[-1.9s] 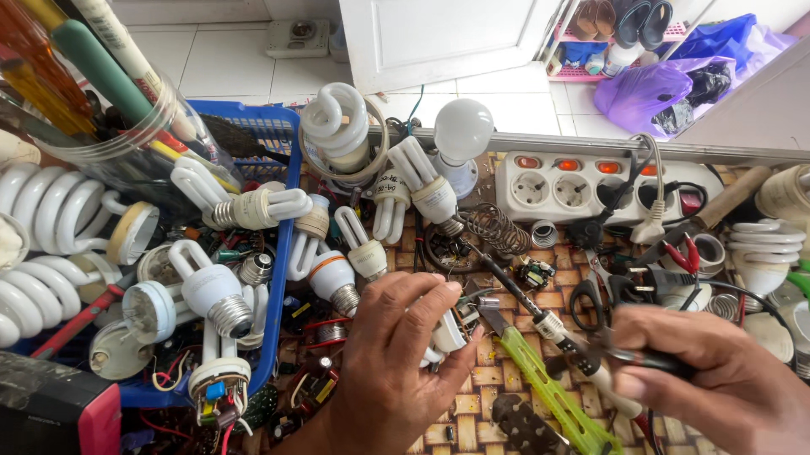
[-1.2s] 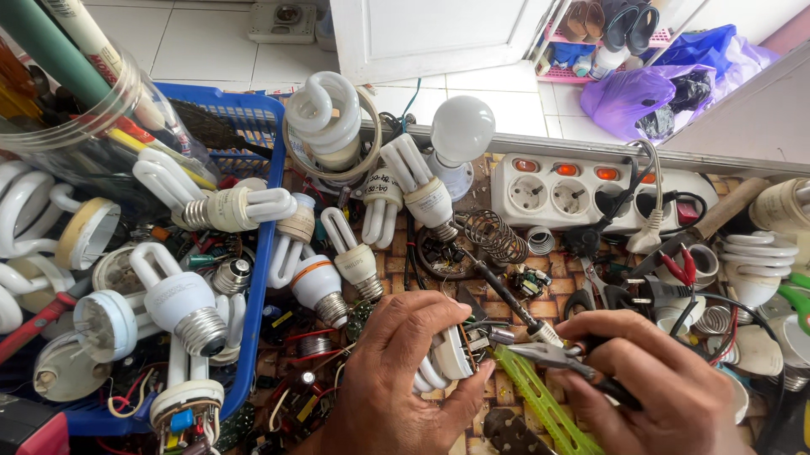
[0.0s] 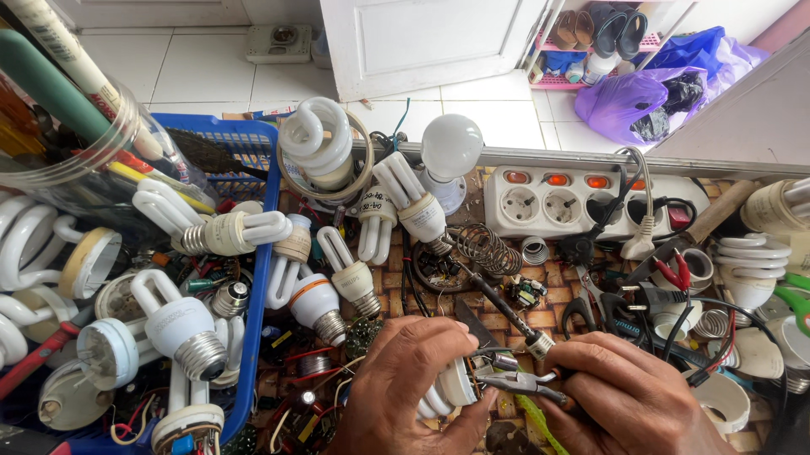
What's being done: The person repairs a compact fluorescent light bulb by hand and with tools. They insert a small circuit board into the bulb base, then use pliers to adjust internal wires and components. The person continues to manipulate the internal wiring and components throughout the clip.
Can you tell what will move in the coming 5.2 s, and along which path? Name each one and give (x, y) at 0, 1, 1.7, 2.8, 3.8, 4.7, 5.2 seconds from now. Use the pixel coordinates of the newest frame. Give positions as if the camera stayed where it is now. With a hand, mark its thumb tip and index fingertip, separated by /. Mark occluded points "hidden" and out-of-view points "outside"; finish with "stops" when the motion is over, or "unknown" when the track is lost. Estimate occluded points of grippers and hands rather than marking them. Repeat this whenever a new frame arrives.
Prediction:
white compact fluorescent bulb with exposed circuit board: (452, 384) (463, 399) (457, 393) (460, 401) (453, 387) (457, 397) (453, 388)
left hand: (492, 385)/(475, 346) (504, 395)/(478, 362) (502, 391)/(475, 358) (504, 391)/(474, 365) (496, 382)/(469, 352) (501, 386)/(474, 363) (496, 410)/(471, 351)
right hand: (539, 404)/(563, 394) (553, 387)/(587, 391) (544, 394)/(557, 382) (550, 391)/(576, 391) (533, 385)/(549, 375) (537, 391)/(561, 390) (557, 390)/(570, 372)

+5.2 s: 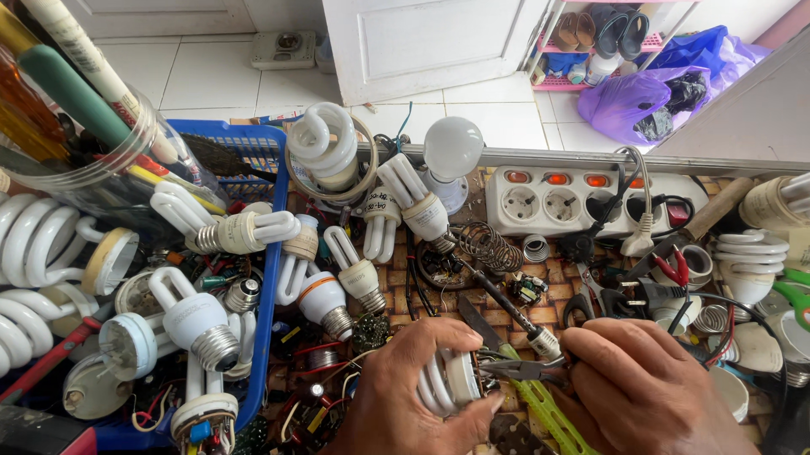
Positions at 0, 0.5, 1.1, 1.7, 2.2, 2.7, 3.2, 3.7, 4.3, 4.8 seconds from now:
left hand: (495, 401)/(471, 344) (494, 378)/(474, 351) (496, 375)/(470, 350) (495, 375)/(469, 350) (499, 379)/(471, 350) (498, 376)/(467, 347) (498, 377)/(467, 342) (491, 370)/(470, 348) (492, 382)/(481, 357) (489, 385)/(483, 354)
right hand: (556, 384)/(568, 367) (545, 378)/(563, 364) (536, 380)/(558, 370) (547, 383)/(564, 374) (545, 386)/(579, 388) (537, 384)/(551, 369) (533, 381)/(561, 382) (541, 382)/(565, 379) (541, 397)/(555, 381) (543, 393)/(571, 390)

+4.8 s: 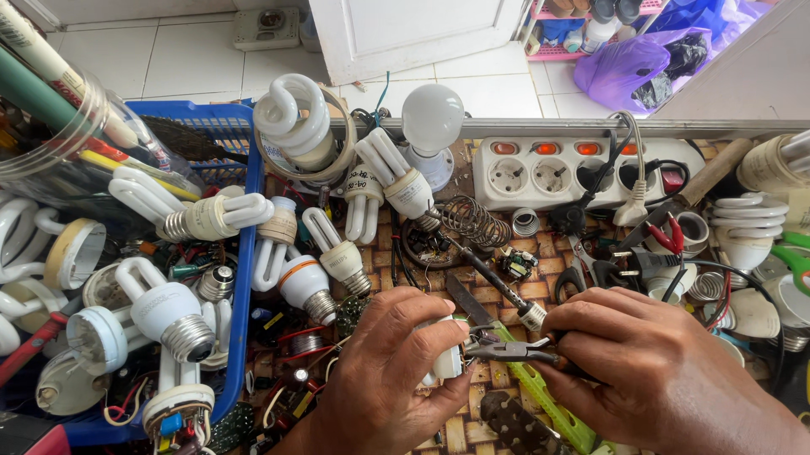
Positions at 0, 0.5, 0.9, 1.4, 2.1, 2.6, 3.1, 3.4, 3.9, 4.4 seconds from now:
white compact fluorescent bulb with exposed circuit board: (447, 360) (434, 349) (428, 337) (429, 337) (428, 338) (424, 333) (424, 334) (421, 337) (425, 345) (429, 349)
black-handled needle-nose pliers: (530, 353) (519, 339) (511, 317) (514, 317) (514, 318) (512, 307) (509, 298) (510, 303) stops
left hand: (472, 361)/(463, 330) (468, 349)/(453, 319) (465, 338)/(448, 304) (464, 343)/(449, 307) (461, 343)/(448, 307) (461, 345)/(443, 304) (458, 341)/(437, 300) (460, 342)/(435, 304) (461, 352)/(438, 311) (464, 360)/(448, 314)
right hand: (527, 367)/(557, 363) (523, 359)/(560, 356) (518, 340)/(538, 334) (523, 342)/(556, 336) (517, 342)/(554, 337) (515, 320)/(557, 306) (534, 294)/(546, 286) (535, 298)/(547, 291) (528, 300)/(540, 280) (542, 301)/(531, 269)

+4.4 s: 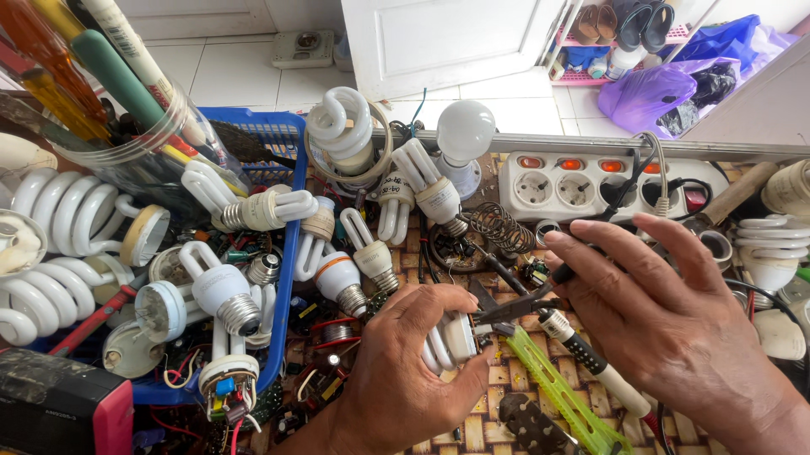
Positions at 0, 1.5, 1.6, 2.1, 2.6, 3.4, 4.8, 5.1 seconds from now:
white compact fluorescent bulb with exposed circuit board: (453, 340) (426, 312) (427, 313) (447, 329) (460, 287) (455, 277) (465, 284) (459, 282)
black-handled needle-nose pliers: (535, 303) (500, 389) (483, 394) (491, 403) stops
left hand: (486, 353)/(472, 309) (463, 307)/(433, 283) (465, 308)/(435, 283) (477, 324)/(459, 301) (492, 288)/(472, 253) (485, 274)/(467, 247) (492, 278)/(477, 254) (485, 282)/(469, 252)
right hand: (562, 302)/(552, 272) (493, 408)/(543, 392) (484, 409)/(530, 395) (490, 346)/(485, 323) (506, 273)/(506, 270) (492, 267)/(490, 262) stops

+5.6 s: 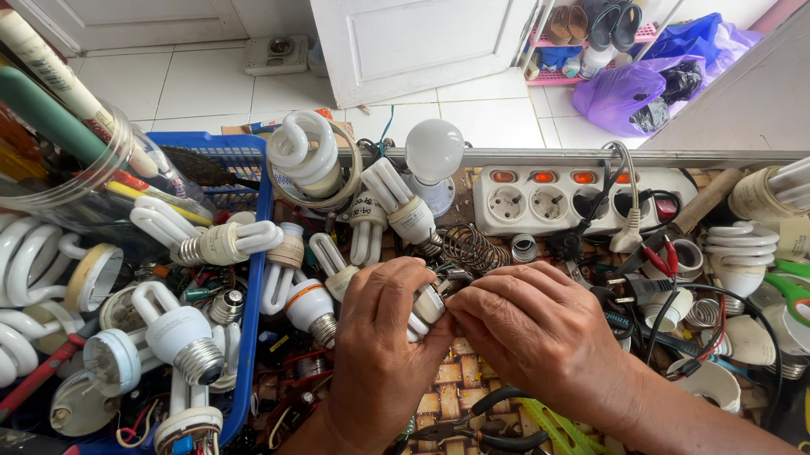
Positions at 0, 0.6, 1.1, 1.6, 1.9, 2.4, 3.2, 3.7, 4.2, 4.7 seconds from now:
white compact fluorescent bulb with exposed circuit board: (425, 307) (425, 308) (428, 309) (431, 311) (425, 306) (425, 305) (404, 289) (388, 280) (388, 282) (370, 273)
black-handled needle-nose pliers: (471, 427) (471, 427) (471, 427) (471, 427) (471, 427) (471, 427) (467, 423) (514, 360) (539, 219) (474, 266)
left hand: (455, 299)/(433, 275) (452, 297)/(431, 277) (455, 302)/(435, 277) (460, 309)/(439, 279) (447, 300)/(430, 276) (451, 299)/(432, 277) (446, 290)/(415, 264) (430, 277)/(393, 251) (431, 284)/(397, 253) (413, 261)/(371, 241)
right hand: (449, 316)/(455, 299) (458, 315)/(457, 293) (461, 312)/(457, 302) (461, 292)/(468, 286) (457, 305)/(458, 287) (458, 297)/(450, 288) (487, 404)/(494, 403) (537, 355)/(546, 369) (614, 273)/(507, 231) (478, 284)/(500, 278)

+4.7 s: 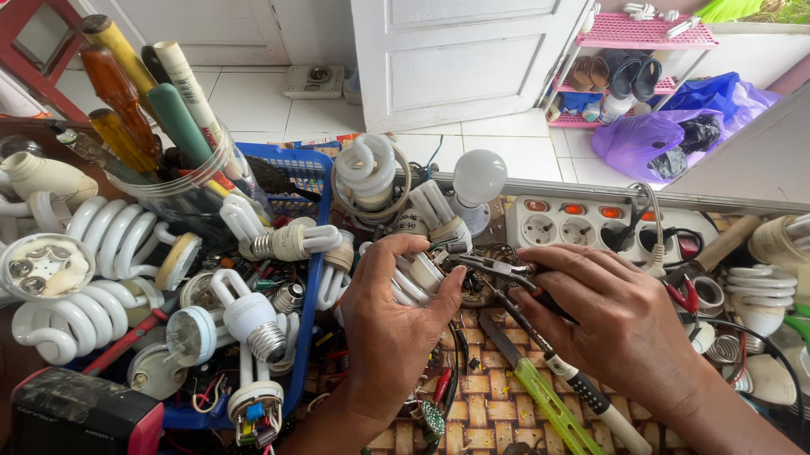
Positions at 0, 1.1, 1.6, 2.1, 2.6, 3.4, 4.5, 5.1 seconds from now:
white compact fluorescent bulb with exposed circuit board: (419, 277) (433, 284) (432, 283) (430, 283) (432, 285) (430, 283) (441, 293) (444, 293)
black-handled needle-nose pliers: (516, 276) (509, 284) (505, 291) (508, 290) (504, 297) (509, 298) (519, 303) (527, 308)
left hand: (457, 270)/(423, 249) (464, 281)/(440, 257) (456, 276)/(436, 257) (459, 278)/(435, 256) (453, 281)/(436, 260) (454, 273)/(433, 257) (465, 287)/(451, 270) (470, 287)/(456, 271)
right hand: (515, 295)/(534, 291) (512, 296)/(547, 306) (504, 308)/(527, 313) (502, 313)/(529, 313) (500, 322)/(528, 328) (501, 319)/(528, 325) (511, 319)/(542, 335) (516, 325)/(542, 338)

